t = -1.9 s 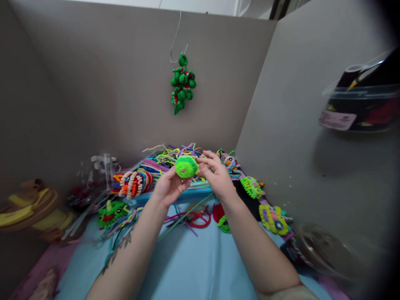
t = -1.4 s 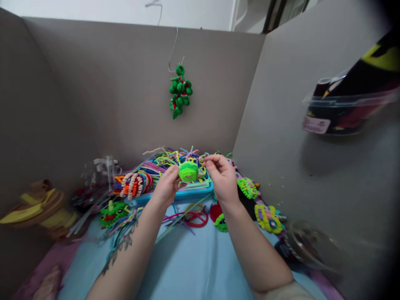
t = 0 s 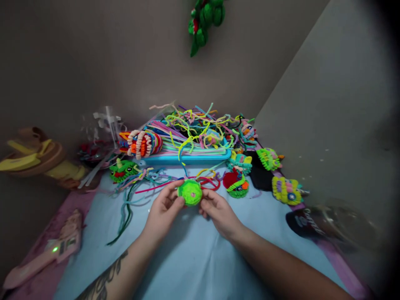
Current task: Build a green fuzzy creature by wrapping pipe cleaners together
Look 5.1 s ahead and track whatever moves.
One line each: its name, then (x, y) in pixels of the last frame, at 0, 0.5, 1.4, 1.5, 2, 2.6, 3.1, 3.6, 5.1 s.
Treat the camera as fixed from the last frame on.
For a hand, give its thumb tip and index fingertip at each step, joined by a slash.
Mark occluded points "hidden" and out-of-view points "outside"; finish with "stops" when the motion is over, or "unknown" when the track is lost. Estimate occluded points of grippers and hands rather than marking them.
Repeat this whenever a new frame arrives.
green woven pipe cleaner creature body: (190, 192) (195, 195) (196, 197) (194, 196) (196, 200) (197, 201) (198, 200) (193, 196) (193, 203)
left hand: (187, 198)/(184, 184) (187, 200)/(183, 190) (189, 202)/(185, 188) (188, 200)/(184, 187) (195, 209)/(187, 191) (195, 207)/(186, 195) (195, 207)/(187, 198) (184, 194)/(180, 183) (188, 197)/(188, 190)
right hand: (200, 200)/(196, 199) (205, 203)/(200, 197) (207, 204)/(196, 198) (205, 202)/(196, 197) (204, 203)/(197, 200) (208, 200)/(199, 198) (208, 200)/(199, 198) (204, 199)/(200, 204) (213, 189)/(208, 189)

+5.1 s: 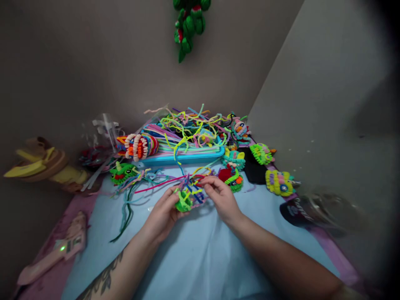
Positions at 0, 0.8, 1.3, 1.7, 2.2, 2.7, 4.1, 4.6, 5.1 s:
green woven pipe cleaner creature body: (188, 198) (183, 195) (148, 180) (133, 177) (130, 178) (133, 177) (159, 205) (167, 201) (158, 190)
light green pipe cleaner: hidden hidden hidden hidden hidden hidden (194, 175) (225, 125) (244, 95)
left hand: (182, 193)/(183, 187) (188, 201)/(183, 185) (147, 180)/(144, 171) (122, 177)/(133, 169) (121, 179)/(127, 169) (127, 178)/(130, 167) (147, 212)/(160, 183) (157, 209)/(169, 184) (148, 193)/(159, 175)
right hand: (206, 184)/(201, 185) (201, 193)/(202, 197) (221, 178)/(213, 177) (246, 153)/(240, 155) (214, 122)/(209, 122) (225, 145)/(218, 144) (190, 163)/(189, 162) unknown

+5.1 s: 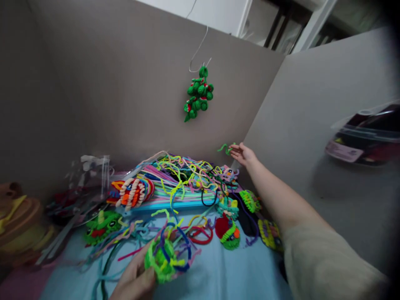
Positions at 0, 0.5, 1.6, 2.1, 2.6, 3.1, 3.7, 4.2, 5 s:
green woven pipe cleaner creature body: (164, 258) (130, 296) (137, 268) (153, 264) (173, 273) (123, 260) (127, 249) outside (160, 250)
light green pipe cleaner: (233, 149) (203, 199) (187, 234) (192, 223) (197, 212) (178, 246) (193, 226) (210, 233) (200, 256)
bent darker green pipe cleaner: (223, 148) hidden outside stops
left hand: (155, 267)/(161, 233) outside/(144, 244) (115, 280)/(154, 241) (137, 264)/(156, 249) (159, 265)/(175, 251) (105, 268)/(131, 227) (109, 250)/(125, 220) outside/(181, 248) (165, 257)/(156, 229)
right hand: (237, 142)/(229, 147) (219, 193)/(212, 199) (208, 217)/(210, 219) (199, 226)/(191, 221) (194, 235)/(191, 241) (192, 252)/(198, 257) (221, 221)/(227, 231) (187, 253)/(177, 237) (200, 253)/(197, 254)

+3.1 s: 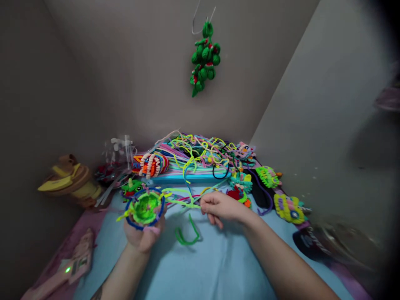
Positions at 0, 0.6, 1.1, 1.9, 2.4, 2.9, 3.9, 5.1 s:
green woven pipe cleaner creature body: (145, 208) (146, 201) (184, 236) (171, 205) (180, 214) (176, 211) (180, 217) (184, 229)
light green pipe cleaner: (186, 204) (199, 190) (212, 194) (200, 208) (205, 205) (197, 211) (187, 213) (194, 215)
left hand: (132, 210)/(149, 189) (133, 200)/(143, 182) (168, 242)/(188, 204) (174, 209)/(168, 191) (189, 221)/(182, 204) (184, 215)/(179, 201) (182, 216)/(185, 216) (180, 217)/(183, 217)
right hand: (199, 210)/(204, 214) (228, 189)/(233, 198) (191, 206)/(184, 196) (201, 206)/(198, 207) (197, 200)/(197, 207) (189, 212)/(186, 212) (189, 210)/(187, 216) (186, 213)/(187, 220)

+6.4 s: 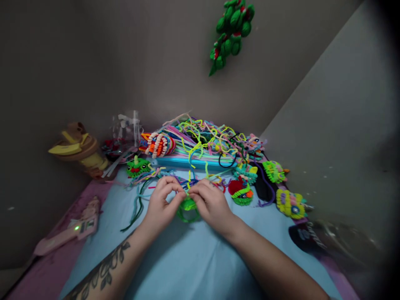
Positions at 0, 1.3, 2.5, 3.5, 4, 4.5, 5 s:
green woven pipe cleaner creature body: (188, 203) (182, 188) (180, 187) (181, 189) (182, 188) (182, 187) (188, 183)
light green pipe cleaner: (189, 196) (196, 208) (192, 196) (190, 198) (187, 196) (187, 196) (199, 208)
left hand: (182, 192)/(183, 197) (185, 196)/(190, 191) (186, 195)/(185, 199) (183, 194)/(182, 199) (184, 197)/(182, 202) (185, 196)/(185, 201) (193, 199)/(176, 172)
right hand: (193, 195)/(188, 198) (188, 191)/(190, 195) (191, 194)/(189, 198) (189, 196)/(187, 201) (188, 198)/(187, 202) (191, 196)/(187, 199) (199, 179)/(199, 185)

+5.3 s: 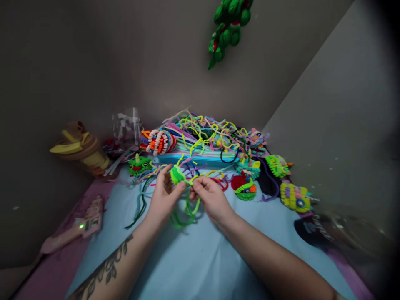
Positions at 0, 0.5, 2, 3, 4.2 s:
green woven pipe cleaner creature body: (179, 174) (181, 178) (190, 177) (190, 174) (189, 194)
light green pipe cleaner: (192, 205) (191, 188) (204, 207) (203, 208) (215, 210)
left hand: (185, 182)/(173, 166) (187, 182)/(180, 166) (188, 186)/(192, 191) (188, 192)/(189, 192) (192, 198)/(200, 181)
right hand: (193, 181)/(193, 188) (197, 187)/(191, 187) (198, 179)/(200, 187) (199, 179)/(203, 187) (196, 190)/(203, 199)

